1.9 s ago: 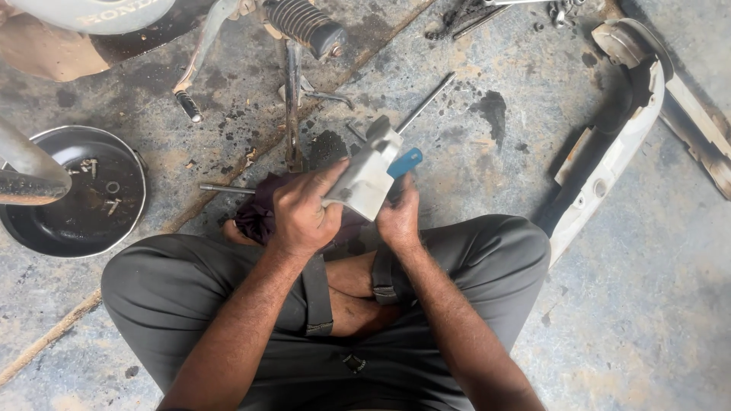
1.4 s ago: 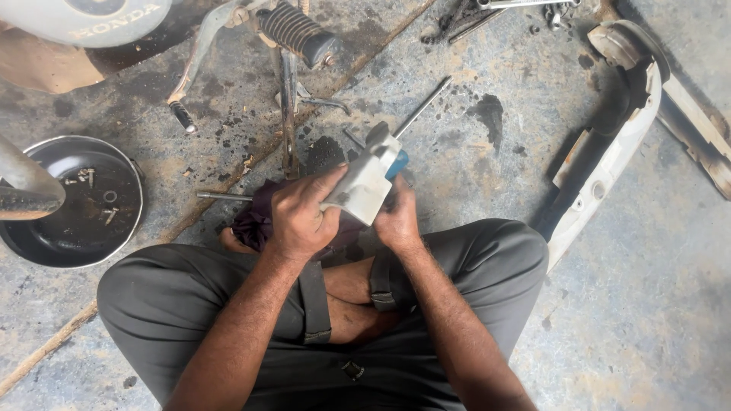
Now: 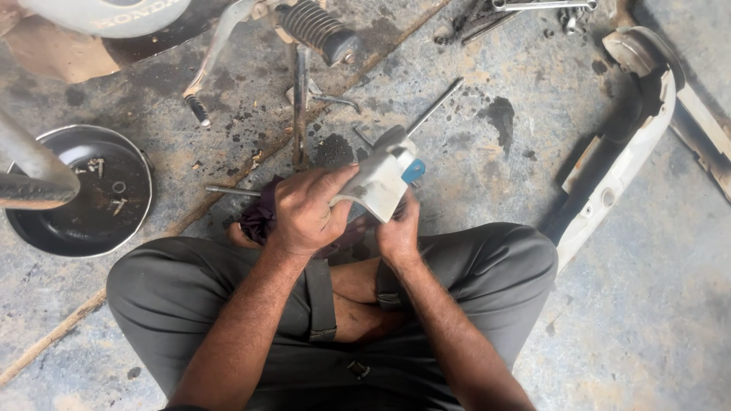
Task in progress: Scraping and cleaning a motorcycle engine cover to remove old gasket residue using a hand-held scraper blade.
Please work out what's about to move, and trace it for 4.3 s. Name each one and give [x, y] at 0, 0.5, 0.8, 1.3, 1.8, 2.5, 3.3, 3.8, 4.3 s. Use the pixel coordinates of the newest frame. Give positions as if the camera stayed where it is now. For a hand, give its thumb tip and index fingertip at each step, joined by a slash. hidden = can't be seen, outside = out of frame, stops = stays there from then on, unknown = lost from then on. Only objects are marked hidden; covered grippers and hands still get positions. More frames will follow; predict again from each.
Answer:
silver metal engine cover: [378, 177] [372, 180] [370, 178] [372, 191] [339, 172] [342, 177] [340, 191] [353, 209] [334, 185]
blue-handled scraper blade: [412, 171] [414, 179] [410, 179] [406, 178] [437, 185] [428, 199] [440, 174] [430, 175] [392, 182]
left hand: [346, 187]/[350, 165] [339, 186]/[345, 166] [329, 187]/[339, 165] [341, 192]/[346, 173] [303, 169]/[293, 155] [317, 181]/[309, 165] [304, 176]/[306, 168] [323, 191]/[329, 179] [280, 184]/[318, 173]
right hand: [375, 199]/[379, 185] [383, 199]/[390, 177] [382, 199]/[386, 179] [372, 199]/[383, 176] [427, 185]/[435, 187] [418, 191]/[429, 199] [442, 173]/[439, 164] [427, 176]/[427, 166] [398, 186]/[389, 180]

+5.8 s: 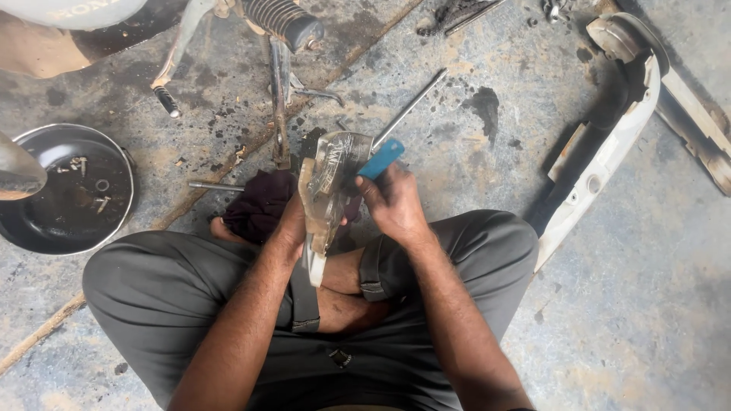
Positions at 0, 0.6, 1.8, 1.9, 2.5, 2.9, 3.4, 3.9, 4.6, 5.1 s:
silver metal engine cover: [331, 194] [325, 190] [320, 192] [319, 204] [313, 198] [304, 202] [288, 201] [291, 204] [270, 208] [262, 205]
blue-handled scraper blade: [375, 164] [369, 156] [358, 163] [353, 171] [384, 165] [376, 175] [380, 185] [362, 217] [360, 222] [348, 212]
left hand: [321, 174]/[341, 183] [313, 171]/[331, 178] [318, 180]/[330, 178] [318, 180]/[329, 178] [306, 181]/[327, 171] [302, 180]/[324, 168] [277, 204]/[299, 189] [267, 209]/[290, 189] [283, 179]/[314, 149] [284, 194]/[312, 162]
right hand: [360, 179]/[366, 176] [354, 175]/[361, 173] [346, 190]/[353, 186] [346, 187]/[349, 180] [362, 175]/[366, 175] [352, 182]/[357, 180] [357, 187]/[358, 187] [338, 205]/[341, 201] [327, 210]/[330, 205] [327, 212]/[329, 204]

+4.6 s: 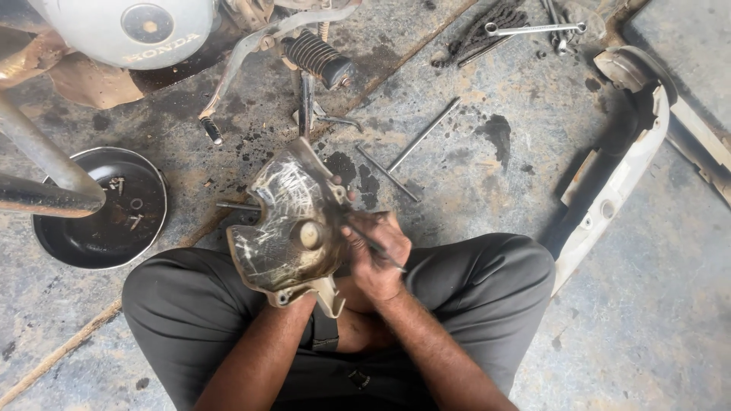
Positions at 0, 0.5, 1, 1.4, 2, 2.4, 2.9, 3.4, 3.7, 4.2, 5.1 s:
silver metal engine cover: [288, 226] [281, 223] [285, 221] [287, 213] [312, 215] [305, 209] [307, 210] [335, 224] stops
blue-handled scraper blade: [372, 242] [361, 232] [371, 233] [369, 232] [384, 186] [364, 229] [365, 208] [375, 162] [371, 169] [383, 161] [397, 158]
left hand: [302, 200]/[331, 172] [302, 213]/[329, 184] [311, 210]/[335, 189] [296, 224]/[315, 210] [302, 228]/[319, 220] [301, 228]/[316, 224] [332, 194]/[348, 196] [342, 204]/[352, 201] [336, 199]/[348, 200] [333, 200]/[345, 207] [337, 201]/[353, 201]
right hand: [342, 230]/[345, 225] [341, 231]/[343, 224] [344, 232]/[346, 223] [345, 230]/[346, 225] [358, 192]/[361, 189] [340, 220]/[340, 213] [351, 199]/[351, 196] [362, 183]/[368, 185] [361, 186]/[362, 186] [358, 180]/[363, 177] [371, 167]/[378, 166]

